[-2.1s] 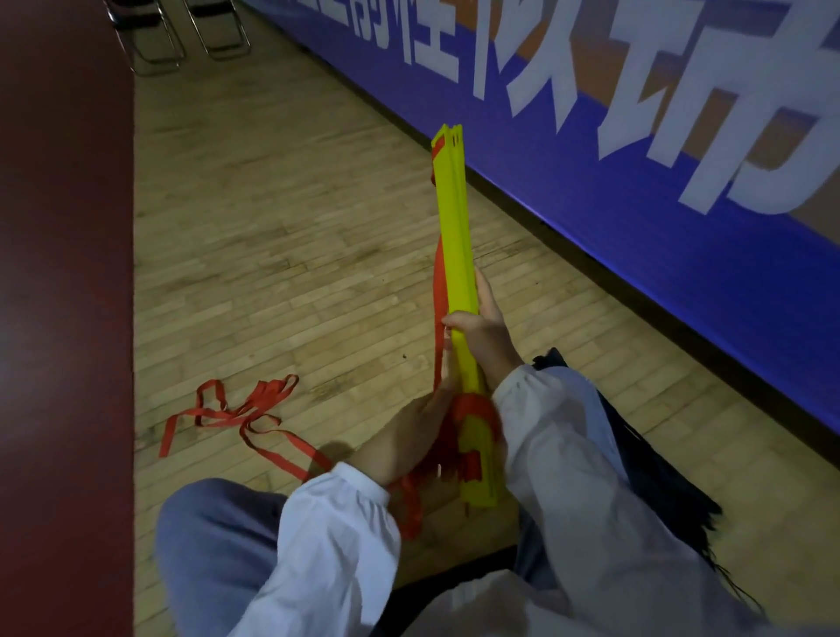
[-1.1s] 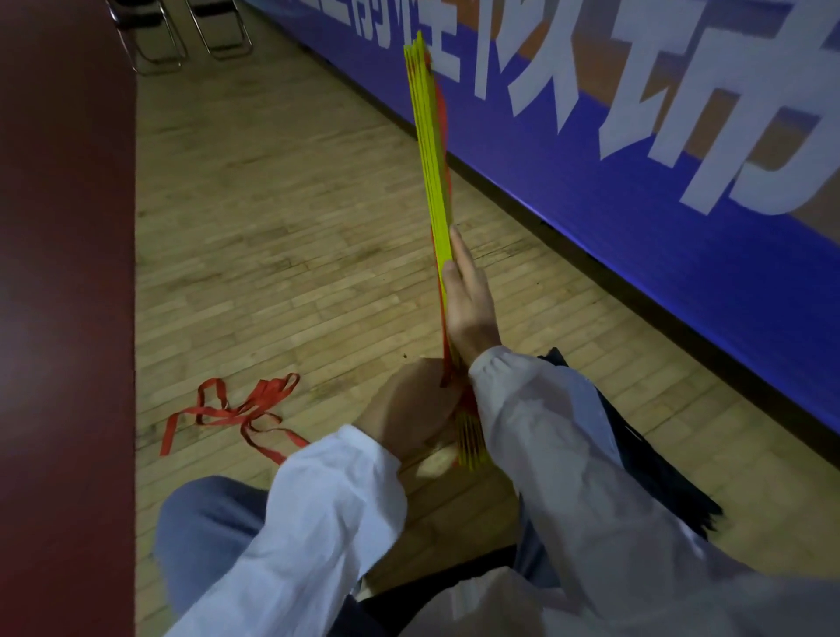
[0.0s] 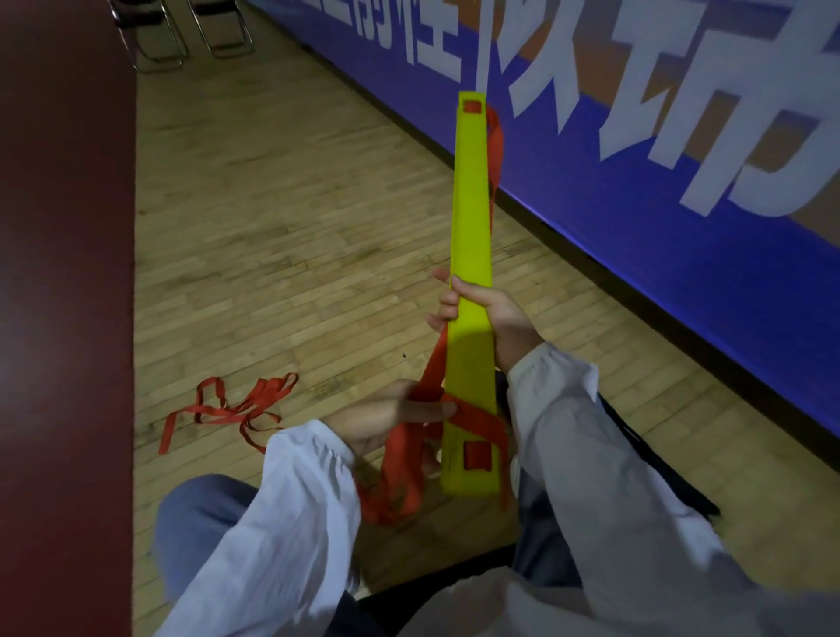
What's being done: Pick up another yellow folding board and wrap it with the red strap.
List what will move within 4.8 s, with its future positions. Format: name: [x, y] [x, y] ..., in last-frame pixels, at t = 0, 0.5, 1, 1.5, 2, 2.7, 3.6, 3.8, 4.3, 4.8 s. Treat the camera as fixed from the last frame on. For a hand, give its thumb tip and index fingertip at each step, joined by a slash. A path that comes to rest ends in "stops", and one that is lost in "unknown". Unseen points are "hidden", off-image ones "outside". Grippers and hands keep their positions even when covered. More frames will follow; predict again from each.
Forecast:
yellow folding board: [471, 292] [450, 272] [443, 296] [457, 355] [426, 350] [395, 310] [406, 336] [406, 336] [400, 311] [396, 305]
long red strap: [404, 453] [426, 435] [430, 457] [440, 492] [379, 451] [384, 388] [389, 388] [387, 403] [381, 385] [407, 398]
left hand: [440, 411]/[442, 407] [465, 400]/[438, 421] [449, 417]/[433, 417] [477, 438]/[487, 424] [415, 415]/[410, 415] [404, 352]/[396, 380] [415, 360]/[421, 374] [408, 372]/[415, 380] [404, 360]/[402, 387] [419, 373]/[407, 376]
right hand: [446, 280]/[431, 274] [425, 296]/[425, 291] [435, 277]/[432, 304] [440, 306]/[416, 319] [398, 328]/[404, 338] [386, 323]/[389, 307] [388, 304]/[375, 318] [382, 306]/[369, 316] [384, 305]/[382, 314] [387, 308]/[391, 322]

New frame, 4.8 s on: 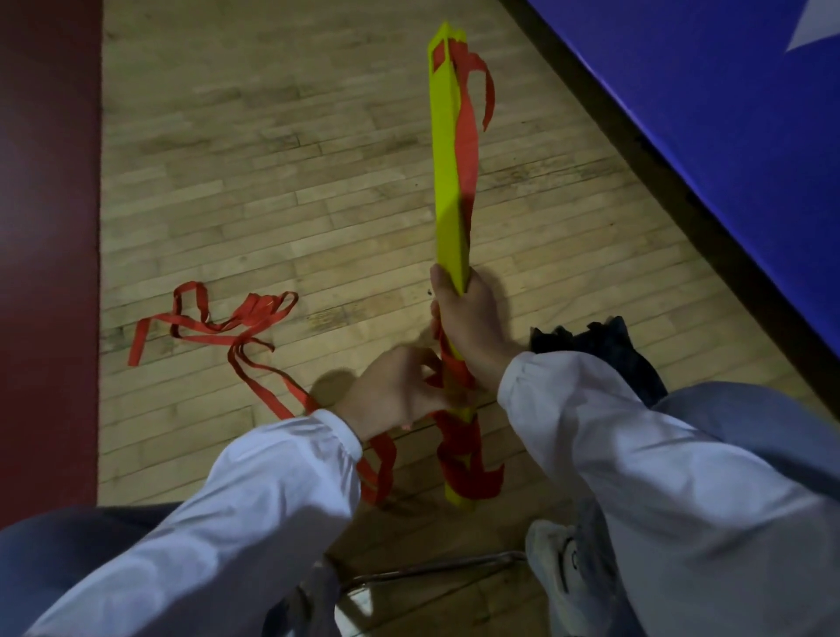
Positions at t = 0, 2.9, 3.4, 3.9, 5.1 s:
yellow folding board: [454, 263] [453, 303] [454, 307] [463, 341] [459, 322]
long red strap: [449, 423] [407, 438] [415, 422] [422, 432] [422, 415]
left hand: [476, 389]/[452, 381] [481, 417]/[465, 420] [483, 402]/[465, 407] [478, 406]/[478, 394] [470, 395]/[446, 415]
right hand: [436, 263]/[438, 287] [453, 234]/[433, 291] [454, 223]/[431, 278] [438, 245]/[419, 273] [436, 239]/[413, 285]

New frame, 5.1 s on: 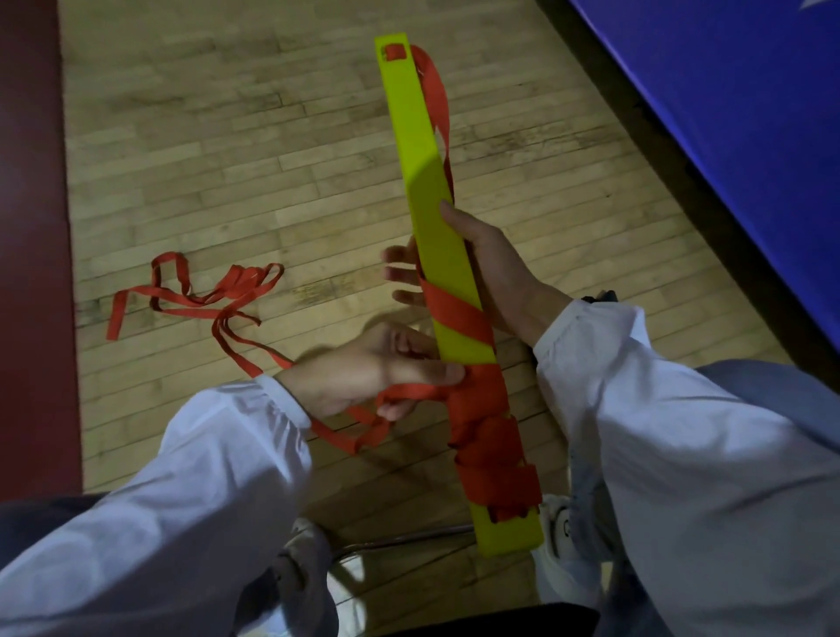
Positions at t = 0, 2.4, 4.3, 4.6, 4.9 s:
long red strap: [413, 393] [409, 407] [406, 413] [405, 407] [406, 403]
left hand: [464, 372]/[438, 393] [455, 381]/[455, 370] [462, 384]/[458, 387] [455, 363]/[455, 372] [473, 373]/[458, 385]
right hand: [429, 205]/[404, 255] [433, 201]/[423, 251] unknown

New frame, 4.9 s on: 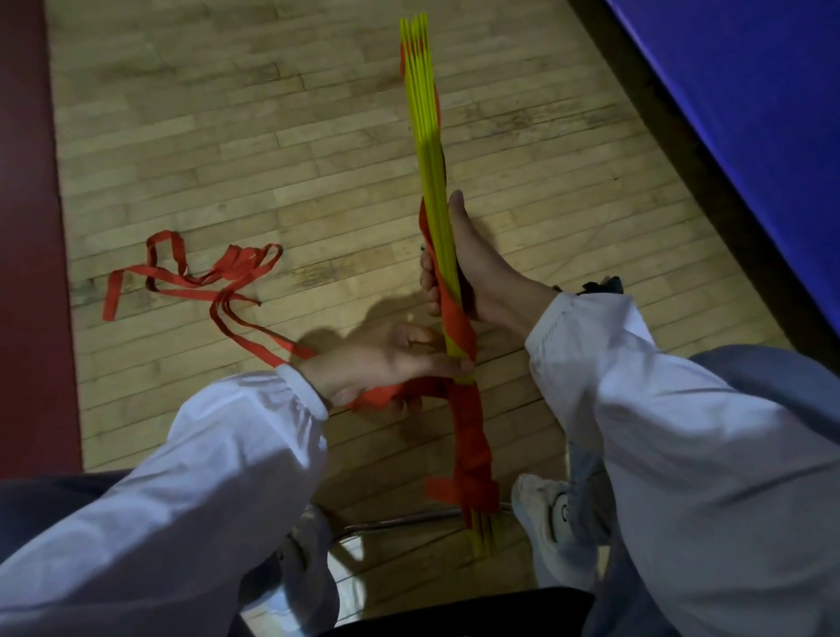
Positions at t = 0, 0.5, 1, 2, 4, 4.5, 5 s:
yellow folding board: [449, 289] [464, 299] [456, 299] [457, 301] [455, 302] [442, 284] [440, 287]
left hand: [479, 360]/[463, 371] [487, 361]/[482, 365] [462, 370]/[455, 383] [474, 376]/[462, 387] [477, 357]/[469, 352] [452, 347]/[461, 356] [463, 359]/[466, 371]
right hand: [455, 188]/[429, 261] [455, 172]/[430, 229] [432, 179]/[420, 250] [429, 183]/[411, 259] [429, 187]/[407, 229] [419, 198]/[410, 247] [409, 212]/[404, 253]

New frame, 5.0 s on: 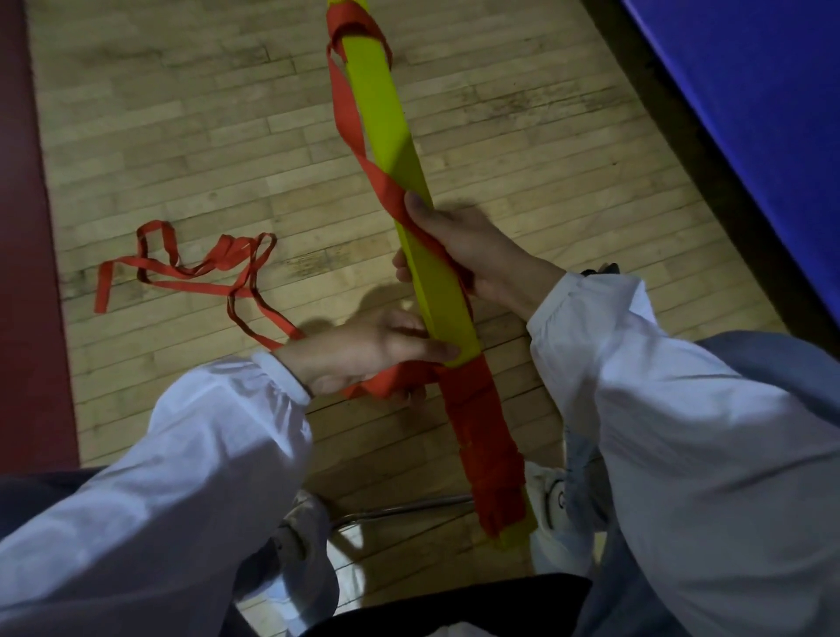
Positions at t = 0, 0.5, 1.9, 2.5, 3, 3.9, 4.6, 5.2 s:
yellow folding board: [434, 276] [442, 295] [427, 268] [441, 289] [433, 264] [443, 287] [435, 277] [425, 286]
left hand: [458, 349]/[462, 361] [466, 353]/[462, 355] [465, 352]/[462, 360] [464, 369]/[473, 366] [439, 380]/[451, 373] [463, 359]/[482, 360] [453, 350]/[459, 356] [456, 345]/[457, 349]
right hand: [402, 198]/[398, 241] [416, 193]/[364, 230] [406, 182]/[387, 225] [412, 179]/[400, 218] [401, 192]/[401, 221] [394, 186]/[378, 231] [403, 179]/[401, 254] [383, 203]/[387, 264]

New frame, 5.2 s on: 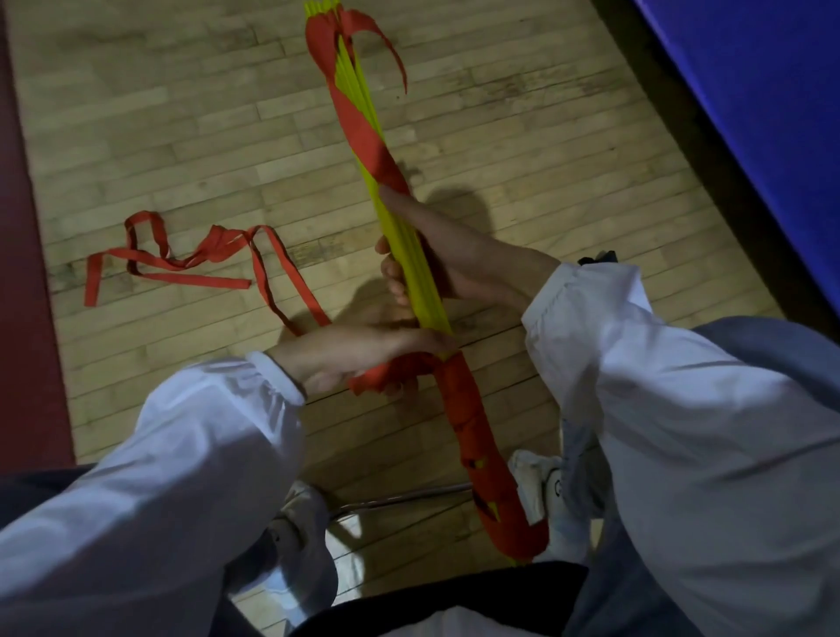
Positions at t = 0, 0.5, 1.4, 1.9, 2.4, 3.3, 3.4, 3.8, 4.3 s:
left hand: [450, 336]/[452, 340] [452, 324]/[459, 331] [448, 331]/[457, 332] [443, 347]/[464, 345] [456, 341]/[449, 346] [451, 325]/[447, 334] [451, 322]/[448, 327] [463, 322]/[464, 336] [450, 322]/[455, 346]
right hand: [374, 190]/[379, 253] [391, 198]/[369, 218] [377, 221]/[376, 233] [395, 170]/[350, 217] [394, 180]/[354, 235] [378, 201]/[378, 237] [379, 196]/[376, 237] [394, 178]/[357, 231] [394, 184]/[393, 224]

